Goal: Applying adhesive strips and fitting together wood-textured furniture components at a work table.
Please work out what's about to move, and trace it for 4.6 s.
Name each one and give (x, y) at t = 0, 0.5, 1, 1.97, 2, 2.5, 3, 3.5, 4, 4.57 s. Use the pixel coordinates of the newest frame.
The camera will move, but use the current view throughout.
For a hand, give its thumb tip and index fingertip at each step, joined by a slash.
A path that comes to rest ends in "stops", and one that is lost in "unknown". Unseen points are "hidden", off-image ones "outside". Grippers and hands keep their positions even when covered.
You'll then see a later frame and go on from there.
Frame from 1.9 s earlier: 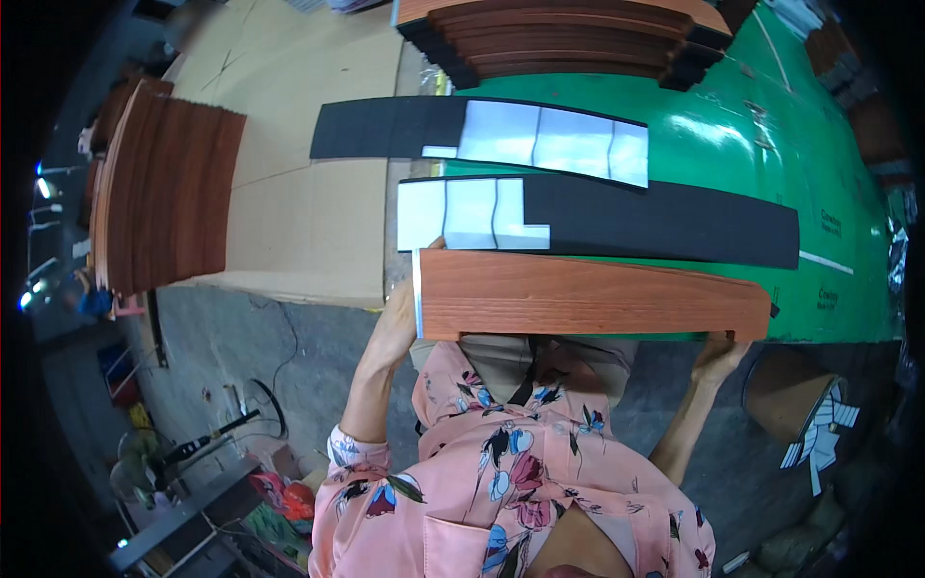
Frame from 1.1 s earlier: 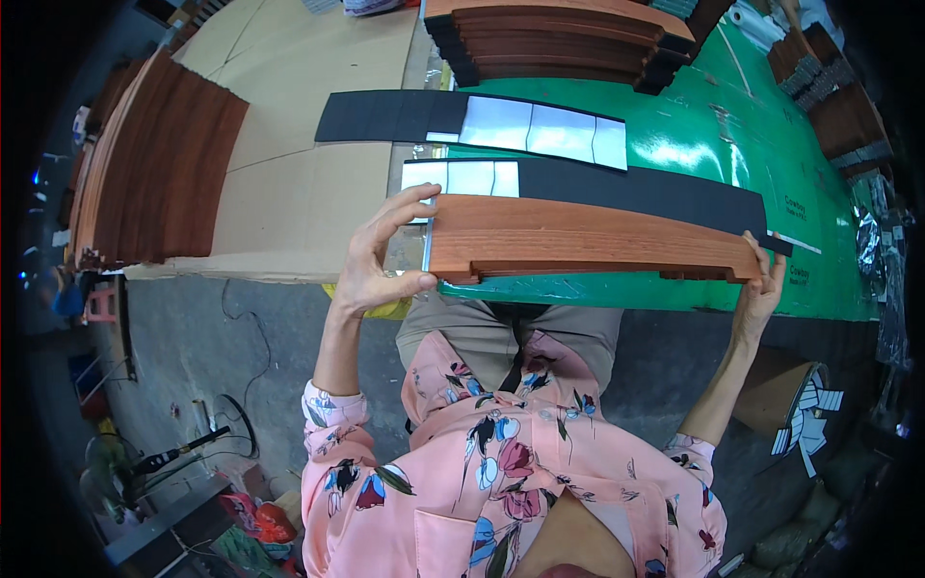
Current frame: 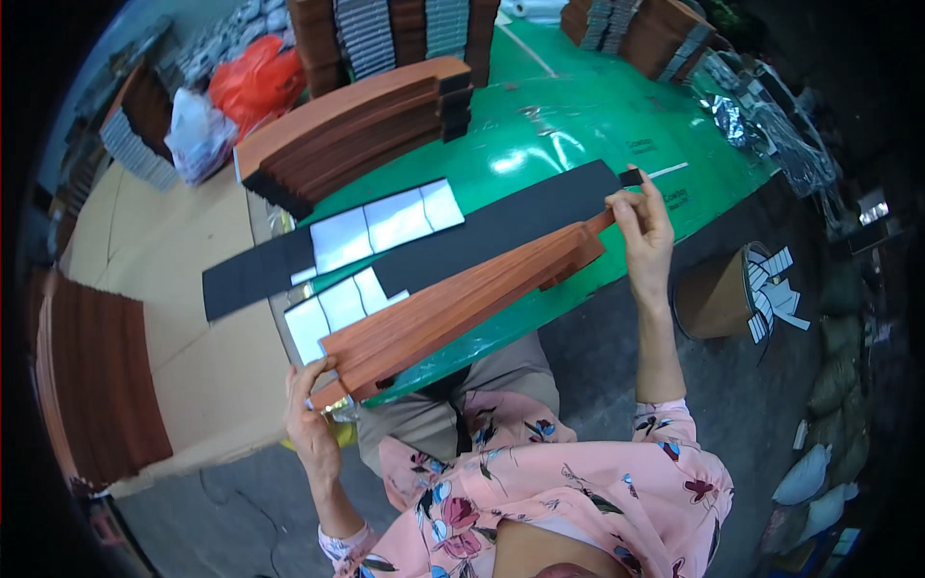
wood-grain furniture panel: (470, 301) (441, 315) (441, 315) (458, 318) (458, 317) (467, 308) stops
small black foam pad: (630, 178) (523, 179) (416, 372) (624, 204) (622, 205) (590, 226) stops
left hand: (306, 411)/(326, 366) (281, 400)/(299, 352) (405, 390)/(363, 355) (559, 280)/(567, 223) (564, 270)/(572, 214) (571, 255)/(566, 185) (570, 257)/(561, 184) (568, 257)/(561, 184) (570, 251)/(569, 184) (575, 251)/(578, 221)
right hand: (621, 203)/(635, 169) (517, 197)/(511, 182) (434, 379)/(406, 359) (625, 226)/(628, 199) (624, 223)/(625, 197) (606, 231)/(599, 213) stops

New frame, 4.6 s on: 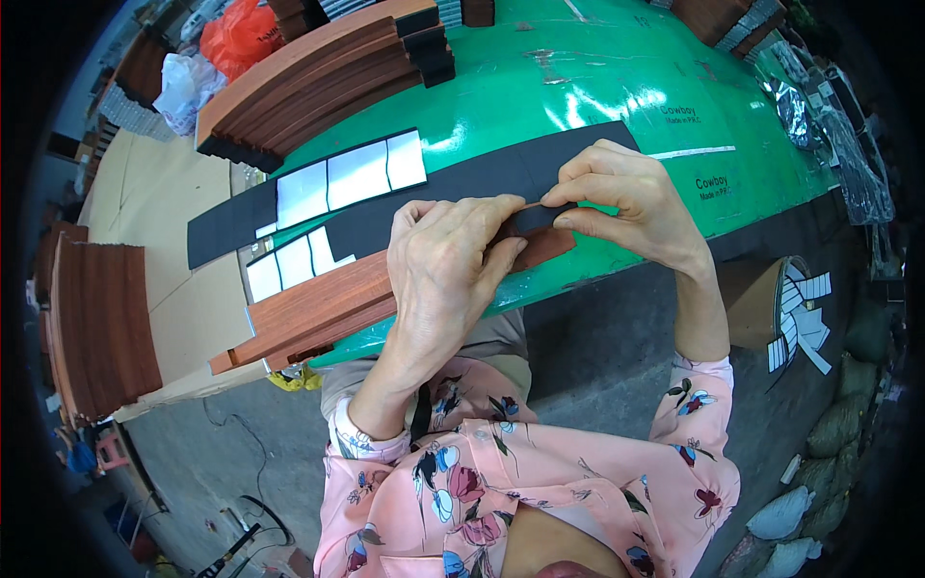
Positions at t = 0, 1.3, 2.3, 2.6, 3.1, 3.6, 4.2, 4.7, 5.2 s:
wood-grain furniture panel: (380, 298) (379, 299) (393, 290) (378, 294) (397, 272) (266, 325) stops
small black foam pad: (532, 220) (533, 218) (555, 209) (560, 208) (578, 195) hidden hidden hidden hidden
small black foam pad: hidden hidden hidden hidden hidden hidden (361, 252) (329, 232) (287, 206)
left hand: (513, 242)/(516, 205) (510, 244)/(504, 169) (521, 239)/(529, 211) (528, 249)/(532, 224) (454, 354)/(453, 346) (275, 372)/(243, 355) (275, 389)/(251, 371) (274, 385)/(248, 365) (266, 362)/(233, 333)
right hand: (566, 225)/(559, 199) (560, 222)/(553, 201) (570, 225)/(565, 196) (581, 221)/(579, 192) (616, 200)/(608, 178) (313, 212)/(311, 209) (371, 261)/(362, 244) (371, 253)/(370, 246) (290, 216)/(297, 210)

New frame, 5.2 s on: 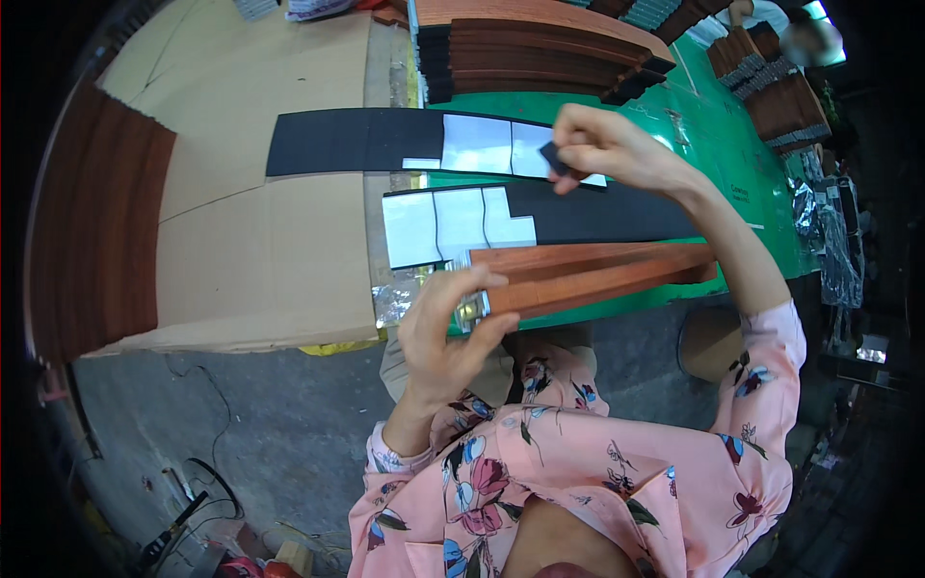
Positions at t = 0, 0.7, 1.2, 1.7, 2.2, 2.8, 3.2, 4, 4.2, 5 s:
wood-grain furniture panel: (607, 280) (664, 265) (665, 266) (663, 266) (665, 264) (663, 263) (663, 264) (666, 259) (653, 265) (586, 256)
small black foam pad: hidden (748, 298) (748, 301) (746, 298) (749, 299) (748, 298) (749, 297) (756, 303) (760, 299) (739, 260)
small black foam pad: (554, 158) (526, 302) (519, 297) (511, 302) (511, 302) (515, 300) (513, 300) (515, 285) (520, 294) (462, 287)
left hand: (517, 322)/(491, 277) (509, 308)/(497, 275) (515, 311)/(503, 282) (514, 312)/(502, 283) (514, 314)/(501, 282) (511, 311)/(498, 282) (510, 313)/(498, 283) (503, 298)/(493, 268) (493, 301)/(504, 292) (459, 315)/(439, 291)
right hand: (563, 171)/(560, 167) (544, 314)/(537, 287) (537, 311)/(533, 283) (533, 311)/(528, 286) (535, 315)/(529, 286) (534, 310)/(529, 281) (534, 310)/(525, 282) (563, 308)/(558, 289) (553, 313)/(543, 304) (736, 244)/(713, 255)

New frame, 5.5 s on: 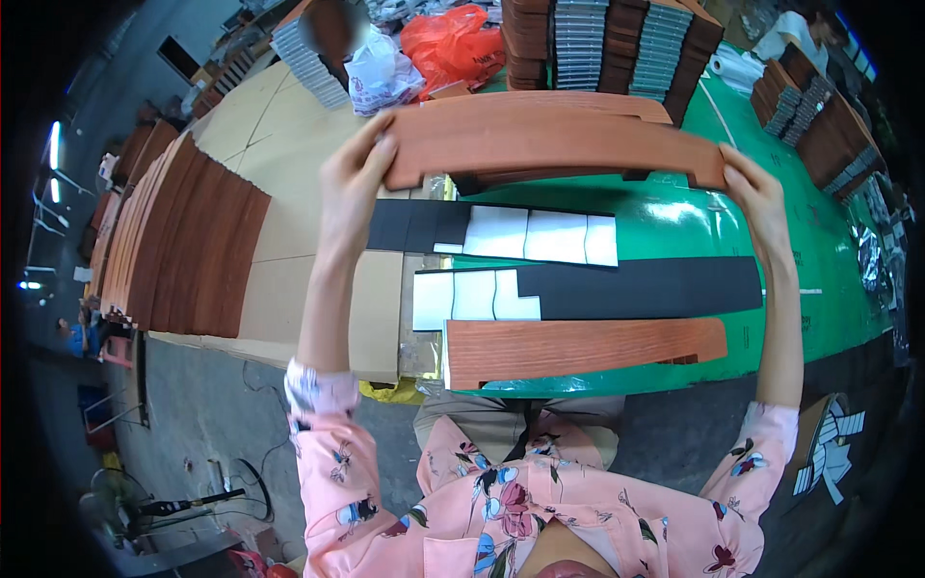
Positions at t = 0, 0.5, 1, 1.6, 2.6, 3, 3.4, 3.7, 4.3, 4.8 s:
wood-grain furniture panel: (556, 144) (543, 104) (549, 105) (533, 94) stops
small black foam pad: hidden hidden hidden hidden hidden hidden (456, 233) (468, 227) (766, 318) (769, 337)
left hand: (393, 140)/(386, 118) (421, 113)/(418, 105) (424, 112)/(410, 100) (458, 381)/(459, 326) (450, 281)/(444, 259) (455, 282)/(446, 258) (454, 282)/(446, 259) (449, 279)/(444, 259) (509, 384)/(524, 373) (480, 393)/(489, 340)
right hand: (727, 169)/(720, 150) (664, 106)/(664, 95) (665, 111)/(666, 98) (651, 272)/(642, 258) (469, 252)/(470, 240) (466, 247)/(475, 235) (471, 238)/(473, 232) (473, 228)/(483, 236) (769, 338)/(747, 304) (771, 349)/(759, 331)

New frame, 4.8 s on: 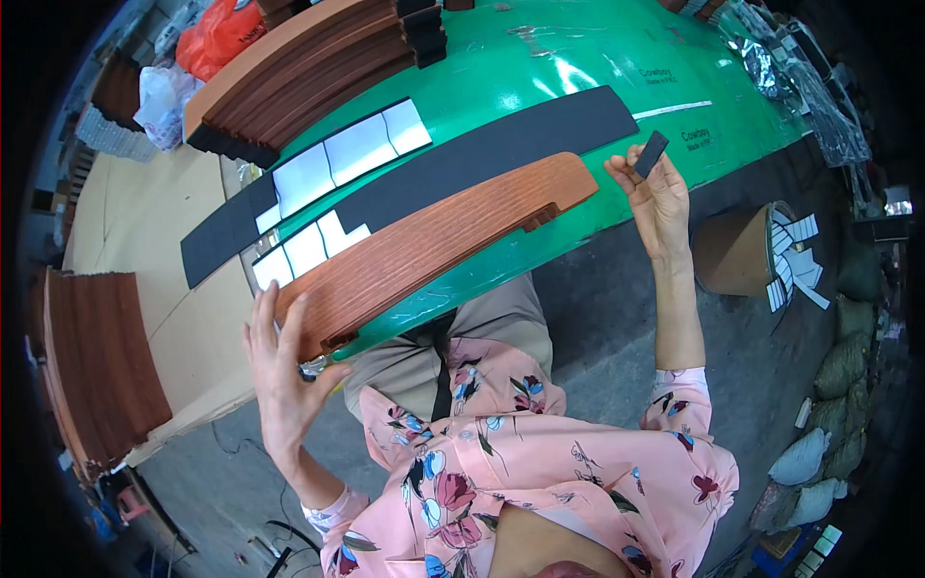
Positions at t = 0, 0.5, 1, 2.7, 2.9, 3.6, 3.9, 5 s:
wood-grain furniture panel: (441, 238) (432, 245) (440, 250) (414, 274) (413, 275) (412, 274) (410, 273) (410, 266)
small black foam pad: (650, 153) (641, 165) (619, 161) (562, 183) (560, 184) (567, 178) (563, 177) (566, 170)
left hand: (343, 357)/(311, 302) (288, 359)/(270, 328) (297, 332)/(262, 310) (548, 206)/(535, 184) (548, 207)/(533, 183) (546, 205)/(536, 174) (553, 200)/(538, 173) (542, 199)/(545, 161)
right hand: (659, 166)/(634, 152) (646, 179)/(625, 158) (626, 173)/(607, 155) (584, 187)/(574, 164) (583, 186)/(572, 164) (598, 170)/(585, 142) (589, 182)/(581, 154) (583, 172)/(579, 142)

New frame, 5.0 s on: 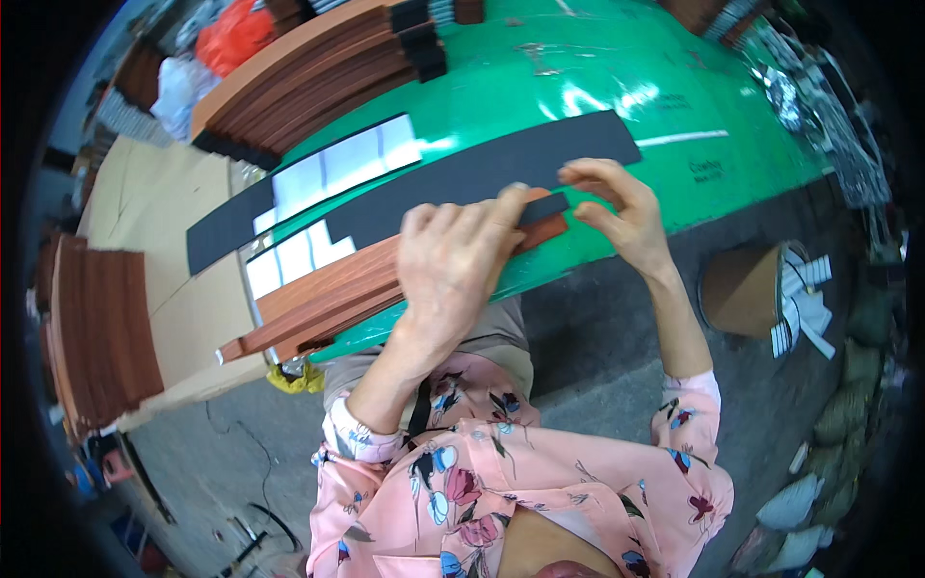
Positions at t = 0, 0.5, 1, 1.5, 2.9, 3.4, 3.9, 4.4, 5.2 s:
wood-grain furniture panel: (387, 286) (390, 276) (433, 244) (409, 257) (403, 256) (421, 262) (357, 296) (334, 301) (334, 301)
left hand: (516, 237)/(519, 198) (539, 249)/(533, 217) (265, 356)/(217, 339) (292, 344)/(264, 311) (294, 333)/(264, 307) (308, 346)/(270, 311) (295, 364)/(261, 322) (260, 357)/(254, 335) (250, 316)/(246, 310)
right hand: (569, 209)/(566, 178) (595, 227)/(581, 198) (597, 226)/(576, 188) (570, 240)/(559, 190) (545, 240)/(556, 181) (604, 217)/(611, 166) (347, 165)/(338, 157) (282, 207)/(278, 196) (308, 194)/(297, 183)

